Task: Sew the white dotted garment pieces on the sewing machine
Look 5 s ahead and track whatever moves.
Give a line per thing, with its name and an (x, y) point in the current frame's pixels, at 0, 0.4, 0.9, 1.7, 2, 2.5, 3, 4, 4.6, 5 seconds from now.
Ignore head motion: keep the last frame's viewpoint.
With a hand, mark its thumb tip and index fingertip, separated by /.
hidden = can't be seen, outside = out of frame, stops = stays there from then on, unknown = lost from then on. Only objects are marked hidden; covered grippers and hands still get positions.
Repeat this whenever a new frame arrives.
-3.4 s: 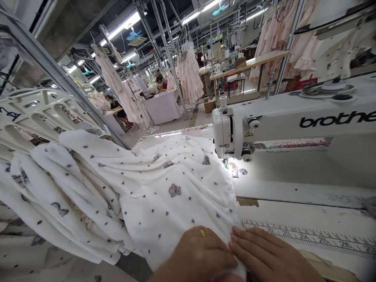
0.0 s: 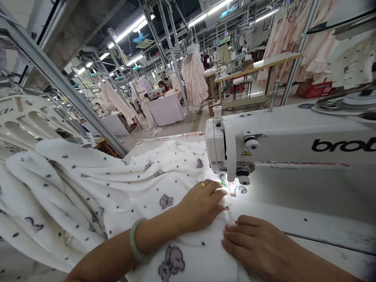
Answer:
white dotted garment piece: (166, 192) (167, 188) (166, 183) (164, 180) (165, 183) (160, 180) (164, 180) (161, 176) stops
left hand: (224, 206)/(227, 198) (219, 199)/(224, 196) (216, 190)/(219, 192) (219, 192)/(219, 196) (214, 207)/(218, 200) (218, 183)/(212, 195) (219, 204)/(225, 200) (213, 192)/(223, 191) (220, 197)/(222, 196) (219, 197)/(223, 195)
right hand: (231, 241)/(221, 248) (229, 228)/(222, 236) (228, 207)/(220, 219) unknown

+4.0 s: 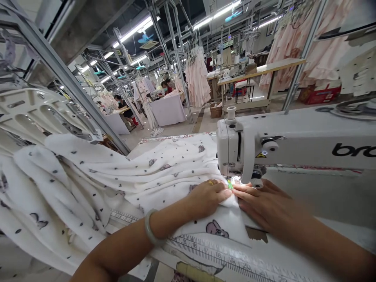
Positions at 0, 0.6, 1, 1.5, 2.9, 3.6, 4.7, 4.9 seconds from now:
left hand: (221, 194)/(231, 193) (229, 200)/(230, 199) (227, 200)/(231, 198) (217, 190)/(215, 197) (231, 218)/(230, 215) (227, 221)/(234, 220) (226, 209)/(231, 209) (227, 210)/(233, 209)
right hand: (242, 202)/(229, 191) (240, 222)/(243, 229) (240, 215)/(238, 219) (240, 226)/(243, 233) (242, 230)/(247, 241) (243, 233)/(245, 242) (243, 230)/(245, 235) (243, 231)/(245, 236)

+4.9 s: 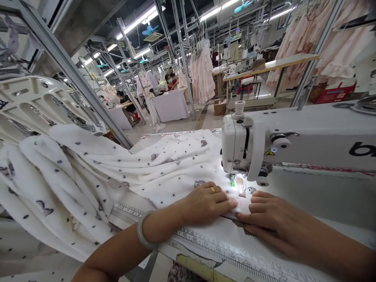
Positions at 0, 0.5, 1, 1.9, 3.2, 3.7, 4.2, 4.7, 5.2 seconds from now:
left hand: (228, 207)/(234, 206) (228, 208)/(234, 209) (229, 210)/(236, 208) (231, 207)/(234, 209) (227, 200)/(232, 201) (224, 196)/(231, 198) (232, 196)/(231, 198) (231, 197)/(232, 198) (229, 198)/(231, 200)
right hand: (245, 228)/(246, 233) (247, 215)/(247, 221) (242, 221)/(249, 229) (245, 223)/(243, 230) (242, 207)/(231, 198) (246, 206)/(238, 209) (243, 211)/(236, 214) (243, 212)/(237, 215) (247, 206)/(233, 199)

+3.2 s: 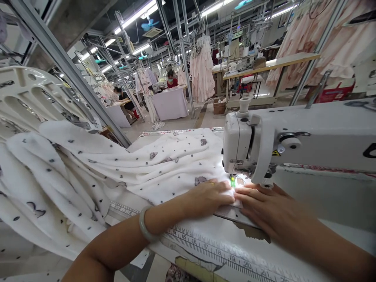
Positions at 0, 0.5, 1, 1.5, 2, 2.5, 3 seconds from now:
left hand: (228, 200)/(232, 202) (225, 196)/(232, 198) (233, 197)/(231, 198) (232, 197)/(232, 199) (230, 198)/(231, 200) (227, 194)/(234, 192) (223, 194)/(230, 189)
right hand: (244, 208)/(232, 199) (248, 207)/(239, 211) (244, 212)/(237, 215) (245, 214)/(237, 216) (248, 207)/(234, 200) (244, 204)/(233, 191) (244, 204)/(234, 194)

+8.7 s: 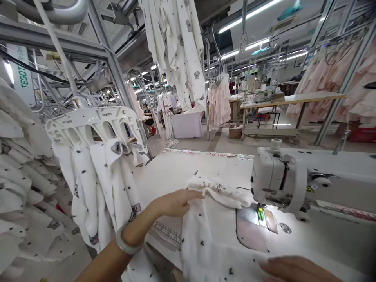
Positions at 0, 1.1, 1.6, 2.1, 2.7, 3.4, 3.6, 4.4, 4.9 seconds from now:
white dotted garment piece: (209, 235) (208, 237) (207, 240) (207, 234) (209, 233) (208, 224) (206, 226) (204, 221) (203, 220)
left hand: (189, 206)/(207, 200) (237, 211)/(237, 212) (251, 232)/(256, 226) (252, 230)/(261, 231) (252, 243)/(265, 245) (252, 222)/(263, 229) (251, 221)/(261, 227) (250, 225)/(267, 231) (254, 224)/(263, 230)

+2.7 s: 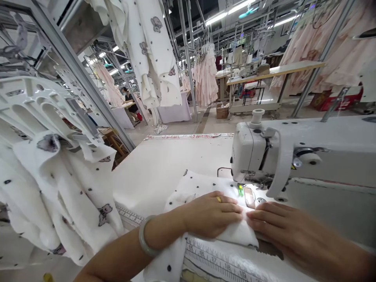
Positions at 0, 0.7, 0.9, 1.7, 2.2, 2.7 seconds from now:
white dotted garment piece: (188, 219) (188, 210) (186, 212) (183, 209) stops
left hand: (230, 222)/(243, 221) (231, 202)/(241, 206) (230, 200)/(240, 204) (229, 205)/(245, 208) (233, 203)/(242, 206) (229, 191)/(239, 195)
right hand: (258, 231)/(245, 226) (268, 211)/(246, 207) (266, 210)/(247, 208) (262, 217)/(243, 208) (256, 217)/(240, 207) (254, 217)/(243, 206)

